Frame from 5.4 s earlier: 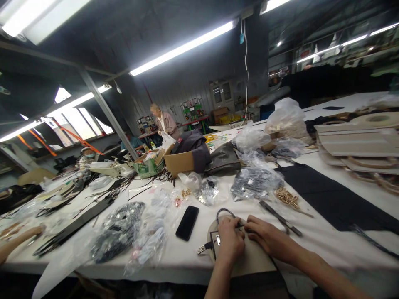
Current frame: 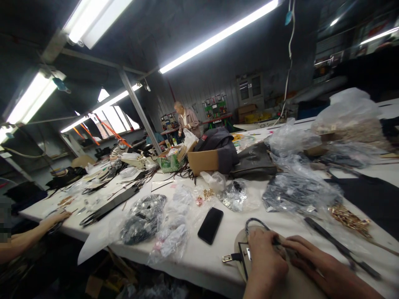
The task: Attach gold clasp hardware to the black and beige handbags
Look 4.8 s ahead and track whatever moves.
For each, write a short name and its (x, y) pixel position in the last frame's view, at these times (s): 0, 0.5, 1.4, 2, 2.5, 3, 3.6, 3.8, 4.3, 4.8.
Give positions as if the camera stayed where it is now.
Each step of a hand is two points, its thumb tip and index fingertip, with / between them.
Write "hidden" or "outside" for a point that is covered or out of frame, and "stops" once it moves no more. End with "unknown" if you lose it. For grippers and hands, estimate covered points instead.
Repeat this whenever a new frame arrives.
beige and black handbag: (292, 281) (284, 276) (288, 295) outside (283, 296) (286, 296) (285, 297) (285, 296) stops
black-handled pliers: (340, 246) (340, 246) (342, 237) (373, 245) (360, 250) (296, 243) (293, 240) (293, 240) (294, 241) (297, 237)
left hand: (285, 259)/(281, 240) (289, 255)/(282, 240) (285, 251)/(280, 238) (285, 252)/(283, 241) (284, 255)/(283, 242) (286, 254)/(284, 245) (285, 248)/(282, 242) (284, 249)/(282, 242) (284, 250)/(284, 242) (285, 253)/(281, 240)
right hand: (291, 259)/(278, 245) (291, 257)/(282, 253) (333, 228)/(330, 223) (350, 228)/(357, 223) (331, 216)/(356, 240) (278, 221)/(296, 245) (277, 222)/(295, 245) (274, 218)/(293, 240) (275, 211)/(296, 229) (277, 205)/(295, 223)

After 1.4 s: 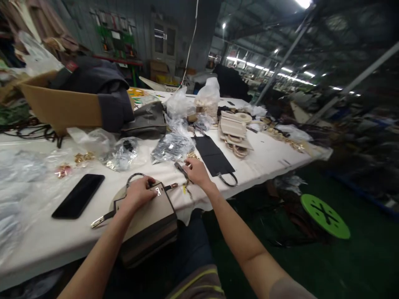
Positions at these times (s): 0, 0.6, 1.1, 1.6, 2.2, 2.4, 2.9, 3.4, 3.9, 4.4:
black-handled pliers: (183, 171) (192, 171) (185, 176) (149, 186) (148, 185) (149, 184) (150, 185) (152, 181) (143, 186) (147, 176)
right hand: (181, 167)/(181, 164) (187, 164)/(191, 161) (179, 159)/(187, 171) (142, 172)/(154, 186) (142, 173)/(154, 187) (140, 171)/(154, 183) (143, 163)/(158, 174) (146, 158)/(158, 170) (137, 170)/(150, 184) (140, 150)/(154, 163)

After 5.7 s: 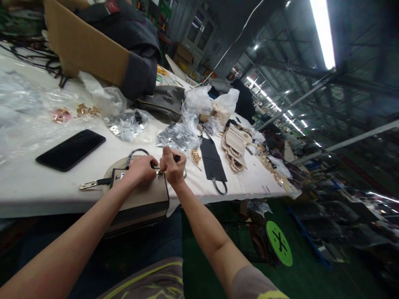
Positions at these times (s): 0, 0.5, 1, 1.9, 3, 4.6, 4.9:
beige and black handbag: (141, 198) (138, 200) (139, 202) (131, 204) (133, 204) (127, 203) (129, 205)
black-handled pliers: (170, 164) (166, 165) (171, 159) (128, 163) (127, 165) (130, 162) (128, 159)
left hand: (155, 172)/(156, 167) (152, 169)/(155, 164) (110, 171)/(104, 166) (118, 180)/(112, 181) (118, 179)/(112, 180) (113, 182)/(112, 180) (114, 181)/(112, 180)
right hand: (165, 147)/(166, 164) (158, 154)/(162, 171) (168, 139)/(167, 158) (115, 143)/(125, 164) (118, 126)/(131, 147) (126, 129)/(135, 151) (122, 120)/(134, 142)

